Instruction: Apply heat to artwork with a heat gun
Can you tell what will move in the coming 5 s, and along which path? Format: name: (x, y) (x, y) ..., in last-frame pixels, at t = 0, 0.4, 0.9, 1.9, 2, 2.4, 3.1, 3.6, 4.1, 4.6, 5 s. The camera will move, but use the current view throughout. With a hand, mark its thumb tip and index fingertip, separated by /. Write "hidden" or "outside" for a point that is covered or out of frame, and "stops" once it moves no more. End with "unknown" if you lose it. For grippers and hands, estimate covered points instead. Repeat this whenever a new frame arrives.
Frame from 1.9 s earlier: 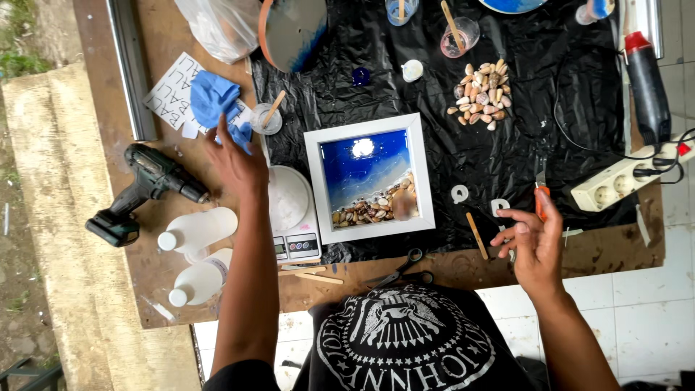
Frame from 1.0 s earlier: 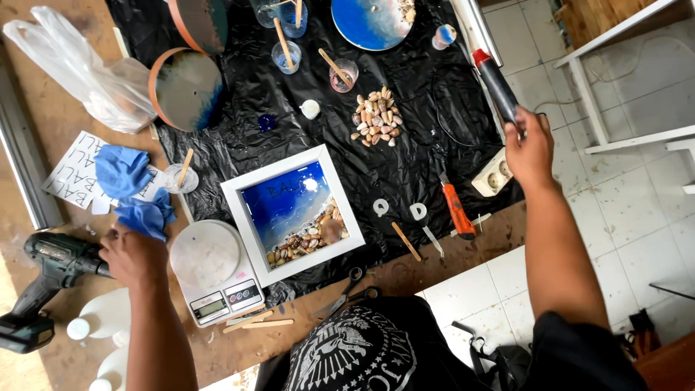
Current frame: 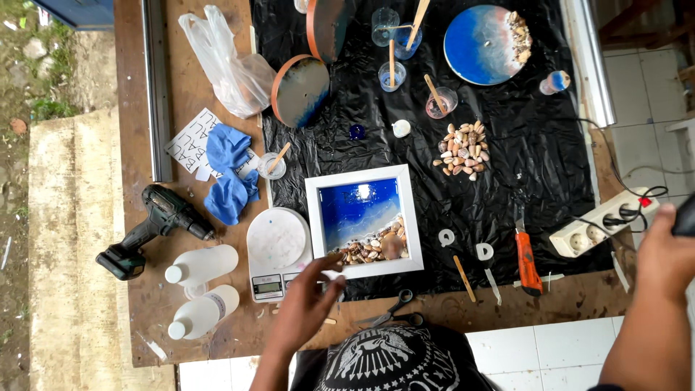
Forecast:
black heat gun with red nozzle: (684, 217) (681, 343) outside (472, 390) (470, 389) outside (460, 375) (463, 337) (514, 317) (489, 328) (478, 341)
left hand: (346, 280)/(344, 256) (479, 357)/(486, 301) outside/(500, 340) outside/(483, 360) outside/(482, 364) outside/(484, 377) (437, 381)/(461, 326) (365, 300)/(380, 287) (240, 332)/(253, 334) (234, 324)/(238, 328) (229, 322)/(234, 335)
right hand: (669, 206)/(672, 233) (639, 339)/outside outside outside/(509, 373) outside/(501, 372) outside/(501, 373) outside/(508, 350) (468, 357)/(487, 317) (525, 348)/(525, 345) (482, 358)/(488, 334) (463, 363)/(481, 329)

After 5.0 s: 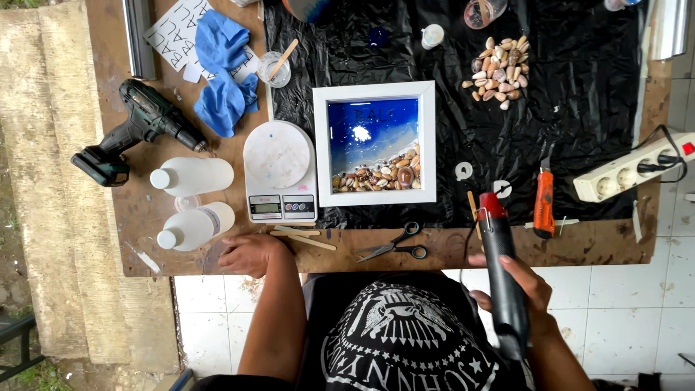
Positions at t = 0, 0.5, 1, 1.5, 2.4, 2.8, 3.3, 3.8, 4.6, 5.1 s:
black heat gun with red nozzle: (503, 274) (480, 280) (479, 252) (446, 216) (451, 216) (488, 221) (461, 219) (444, 209) (439, 207) (437, 208)
left hand: (223, 242)/(228, 256) (224, 241)/(229, 256) (229, 241)/(233, 253) (234, 239)/(236, 248) (373, 190)/(381, 201) (475, 253)/(477, 244) (395, 265)/(392, 270) (381, 248)/(381, 257) (376, 249)/(375, 257) (376, 249)/(376, 259)
right hand: (471, 297)/(501, 264) (457, 284)/(480, 253) (438, 262)/(458, 231) (424, 226)/(441, 199) (431, 220)/(442, 189) (475, 228)/(505, 192) (451, 228)/(449, 211) (425, 214)/(437, 191) (421, 211)/(434, 188) (419, 212)/(432, 188)

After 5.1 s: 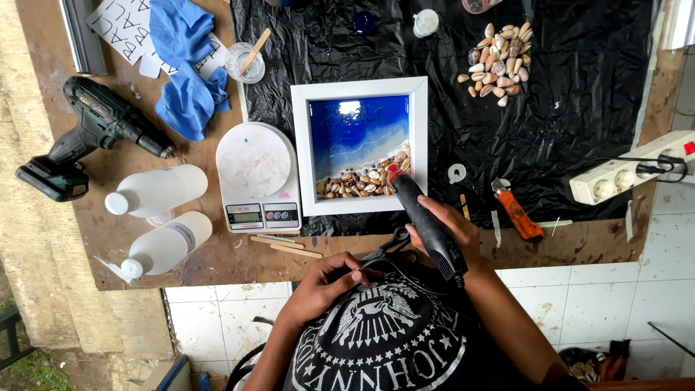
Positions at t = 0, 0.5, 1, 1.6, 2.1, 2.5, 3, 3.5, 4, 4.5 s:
black heat gun with red nozzle: (427, 224) (435, 220) (434, 216) (432, 211) (431, 209) (422, 215) (418, 208) (419, 209) stops
left hand: (362, 274)/(362, 283) (363, 276)/(364, 283) (361, 272)/(362, 281) (358, 270)/(359, 281) (358, 271)/(359, 281) (357, 273)/(357, 280) (354, 271)/(354, 282) (352, 269)/(354, 279) (349, 264)/(353, 274) (348, 264)/(351, 274)
right hand: (408, 226)/(422, 203) (416, 221)/(432, 200) (413, 215)/(429, 195) (412, 211)/(426, 189) (411, 210)/(426, 187) (404, 221)/(415, 190) (433, 204)/(410, 183) (445, 204)/(411, 186) (426, 208)/(413, 187) (411, 219)/(413, 190)

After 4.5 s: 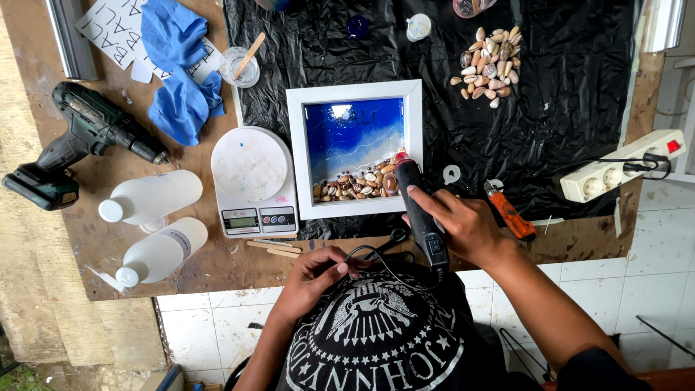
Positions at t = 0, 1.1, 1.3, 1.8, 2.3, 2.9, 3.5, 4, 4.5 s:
black heat gun with red nozzle: (420, 212) (425, 212) (426, 226) (422, 225) (423, 221) (416, 224) (419, 218) (411, 226) (415, 227)
right hand: (408, 219)/(411, 190) (409, 218)/(417, 188) (407, 229)/(413, 202) (404, 230)/(410, 203) (405, 225)/(411, 199) (406, 229)/(400, 200) (406, 224)/(401, 193) (401, 235)/(395, 204) (403, 231)/(397, 201)

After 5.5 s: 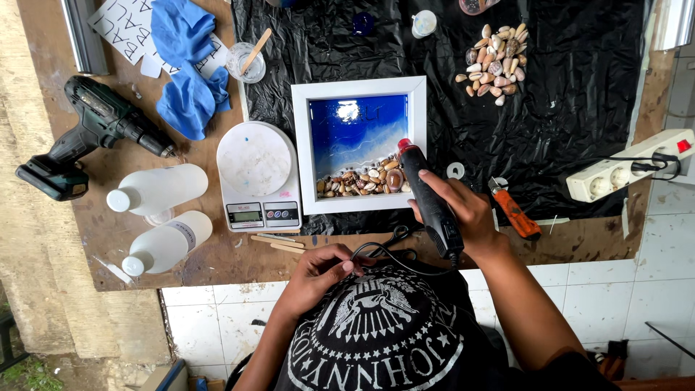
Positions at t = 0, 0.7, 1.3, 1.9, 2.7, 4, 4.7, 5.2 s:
black heat gun with red nozzle: (430, 199) (417, 230) (414, 224) (412, 223) (415, 224) (402, 229) (399, 231) (393, 229)
right hand: (410, 199)/(414, 171) (403, 239)/(402, 210) (400, 231)/(399, 201) (398, 229)/(395, 198) (400, 230)/(400, 201) (386, 236)/(384, 207) (383, 238)/(378, 209) (379, 238)/(374, 210)

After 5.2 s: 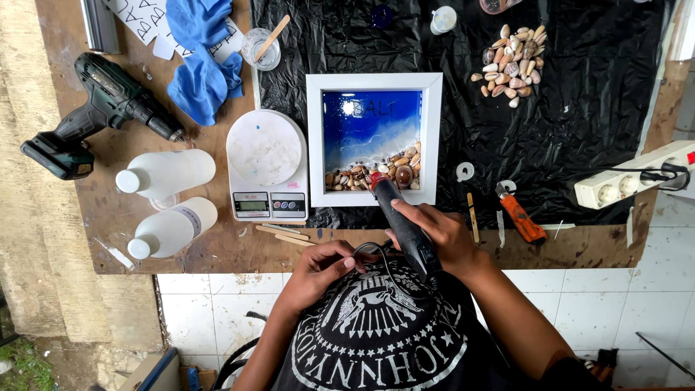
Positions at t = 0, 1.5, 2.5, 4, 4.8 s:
black heat gun with red nozzle: (405, 225) (414, 226) (399, 222) (391, 224) (375, 228)
left hand: (357, 262)/(361, 270) (360, 262)/(362, 271) (349, 268)/(353, 276) (344, 266)/(348, 274) (332, 264)/(338, 269)
right hand: (390, 234)/(387, 205) (398, 234)/(397, 206) (382, 226)/(381, 197) (377, 230)/(373, 202) (366, 236)/(357, 208)

